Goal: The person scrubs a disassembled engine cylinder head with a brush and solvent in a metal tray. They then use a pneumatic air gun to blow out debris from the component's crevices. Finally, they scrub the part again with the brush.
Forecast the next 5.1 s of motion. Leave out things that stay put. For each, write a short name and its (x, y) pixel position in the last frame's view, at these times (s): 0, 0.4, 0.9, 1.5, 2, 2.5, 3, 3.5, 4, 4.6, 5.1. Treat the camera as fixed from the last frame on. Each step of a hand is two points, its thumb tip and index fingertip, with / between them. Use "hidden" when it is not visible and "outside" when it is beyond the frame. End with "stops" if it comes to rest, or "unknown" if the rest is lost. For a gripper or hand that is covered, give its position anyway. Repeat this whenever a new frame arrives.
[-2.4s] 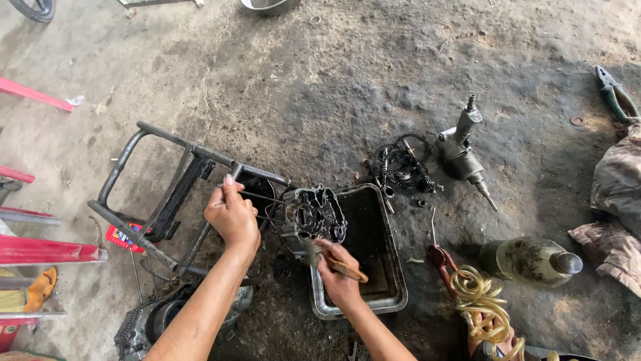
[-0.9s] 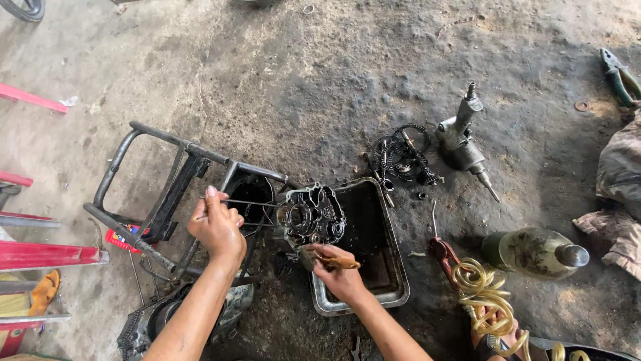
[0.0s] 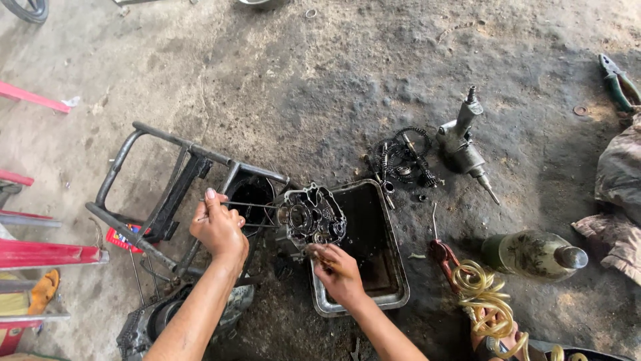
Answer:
wooden-handled brush: (327, 264) (322, 271) (368, 219) (343, 237) (344, 209) (339, 210) (347, 223) (352, 253) (356, 246) (347, 241) (372, 226)
left hand: (209, 190)/(225, 203) (208, 188)/(223, 200) (206, 196)/(220, 209) (211, 197)/(226, 209) (218, 198)/(233, 210) (221, 202)/(236, 213) (239, 197)/(253, 210) (229, 196)/(243, 210) (218, 198)/(234, 210) (224, 203)/(240, 214) (244, 201)/(256, 211)
right hand: (316, 264)/(313, 245) (314, 273)/(306, 250) (364, 218)/(372, 206) (334, 234)/(335, 226) (336, 207)/(335, 195) (337, 217)/(335, 207) (341, 222)/(338, 215) (343, 246)/(338, 238) (347, 239)/(345, 234) (335, 238)/(332, 232) (359, 226)/(358, 215)

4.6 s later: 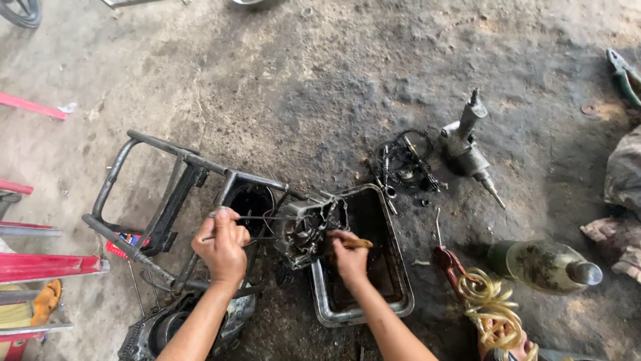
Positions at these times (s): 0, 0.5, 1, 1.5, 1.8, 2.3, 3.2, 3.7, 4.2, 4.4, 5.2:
wooden-handled brush: (347, 243) (371, 227) (354, 229) (355, 227) (356, 223) (350, 219) (352, 234) (348, 239) (362, 210) (336, 200) (347, 186)
left hand: (220, 210)/(236, 221) (240, 208)/(253, 218) (225, 208)/(240, 221) (221, 208)/(236, 220) (226, 209)/(239, 222) (238, 209)/(253, 220) (225, 207)/(239, 220) (244, 217)/(256, 225) (234, 231)/(243, 244) stops
right hand: (335, 240)/(332, 234) (359, 227)/(357, 216) (342, 223)/(343, 209) (340, 219)/(338, 210) (345, 214)/(351, 201) (345, 217)/(347, 200) (341, 225)/(342, 217) (341, 226)/(339, 221) (348, 205)/(345, 194) (325, 205)/(323, 198) (335, 191)/(337, 186)

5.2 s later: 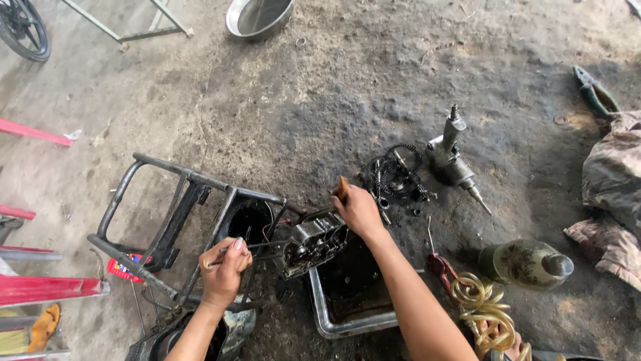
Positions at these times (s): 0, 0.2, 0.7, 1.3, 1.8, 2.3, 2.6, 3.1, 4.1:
wooden-handled brush: (343, 195) (368, 197) (366, 229) (357, 264) (357, 264) (357, 264) hidden hidden hidden
large grimy plastic bottle: (525, 264) (525, 264) (525, 264) (525, 264) (502, 269) (428, 294) (346, 306) (335, 302) (345, 305)
left hand: (237, 241)/(244, 255) (230, 242)/(237, 257) (233, 238)/(242, 249) (241, 190)/(249, 206) (253, 202)/(261, 213) (236, 210)/(244, 222) (231, 210)/(242, 220) (231, 208)/(242, 219) (233, 212)/(243, 224)
right hand: (332, 202)/(334, 197) (353, 207)/(353, 205) (357, 228)/(358, 227) (452, 265)/(425, 251) (518, 241)/(495, 228) (428, 246)/(462, 227) (356, 274)/(384, 248) (336, 287)/(350, 265) (348, 283)/(375, 254)

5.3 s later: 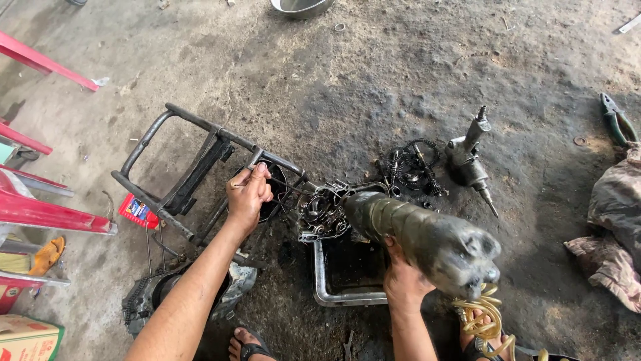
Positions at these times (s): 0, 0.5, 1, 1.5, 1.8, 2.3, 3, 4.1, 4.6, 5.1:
large grimy plastic bottle: (421, 239) (412, 231) (395, 228) (384, 230) (378, 233) (389, 231) (413, 232) (426, 229) (416, 223) (431, 226)
left hand: (261, 166)/(268, 178) (262, 167)/(267, 180) (271, 170)/(275, 183) (259, 159)/(267, 172) (263, 156)/(272, 171) (258, 155)/(267, 169) (249, 157)/(259, 171) (252, 159)/(261, 173) (267, 164)/(275, 176) (298, 185)/(300, 189)
right hand: (391, 240)/(423, 227) (388, 234)/(420, 218) (370, 237)/(403, 216) (361, 243)/(380, 223) (355, 248)/(370, 228) (364, 244)/(382, 225) (388, 238)/(413, 222) (402, 231)/(433, 219) (393, 230)/(421, 216) (408, 230)/(448, 217)

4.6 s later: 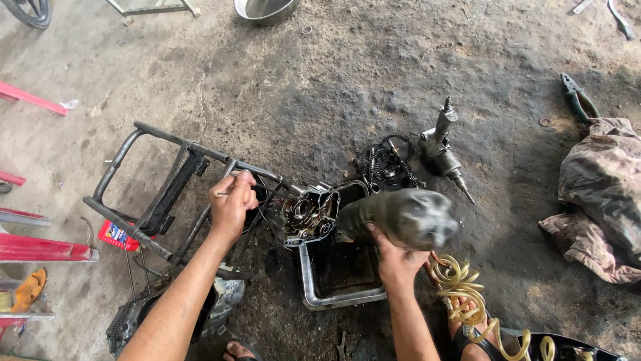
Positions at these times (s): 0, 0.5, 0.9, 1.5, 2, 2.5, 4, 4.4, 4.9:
large grimy plastic bottle: (397, 219) (409, 220) (413, 219) (418, 212) (404, 214) (404, 231) (403, 217) (383, 223) (365, 229)
left hand: (244, 174)/(253, 185) (276, 192)/(279, 195) (284, 206)/(277, 211) (280, 214)/(268, 215) (264, 212)/(255, 199) (283, 206)/(276, 210) (259, 206)/(262, 213) (255, 205)/(259, 213) (260, 212)/(264, 220)
right hand: (375, 227)/(400, 211) (386, 226)/(424, 209) (384, 228)/(419, 204) (389, 221)/(424, 201) (376, 231)/(402, 207) (372, 242)/(392, 221) (381, 229)/(409, 207) (361, 241)/(387, 214) (341, 252)/(363, 223)

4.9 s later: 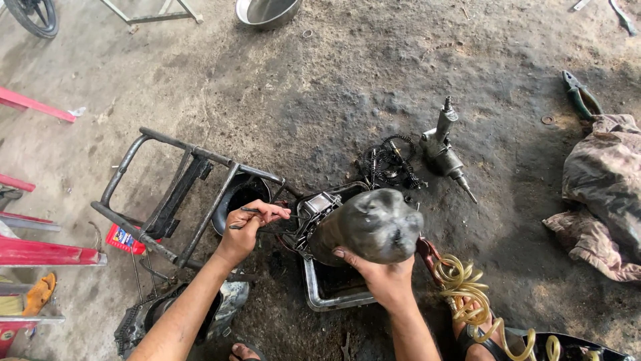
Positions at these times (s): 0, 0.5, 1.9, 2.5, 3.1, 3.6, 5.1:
metal engine casing with long studs: (311, 221) (314, 226) (316, 229) (323, 231) (321, 230) (317, 228) (313, 227)
large grimy plastic bottle: (366, 230) (392, 230) (418, 222) (421, 215) (417, 216) (415, 225) (403, 228)
left hand: (262, 214)/(266, 222) (259, 212)/(261, 221) (256, 218)/(254, 229) (256, 226)/(254, 236) (250, 224)/(250, 230) (244, 217)/(249, 221) (243, 217)/(245, 217)
right hand: (343, 253)/(364, 224) (362, 241)/(389, 218) (392, 229)/(423, 212) (399, 223)/(423, 211) (395, 226)/(418, 213) (394, 228)/(431, 220) (382, 236)/(408, 222)

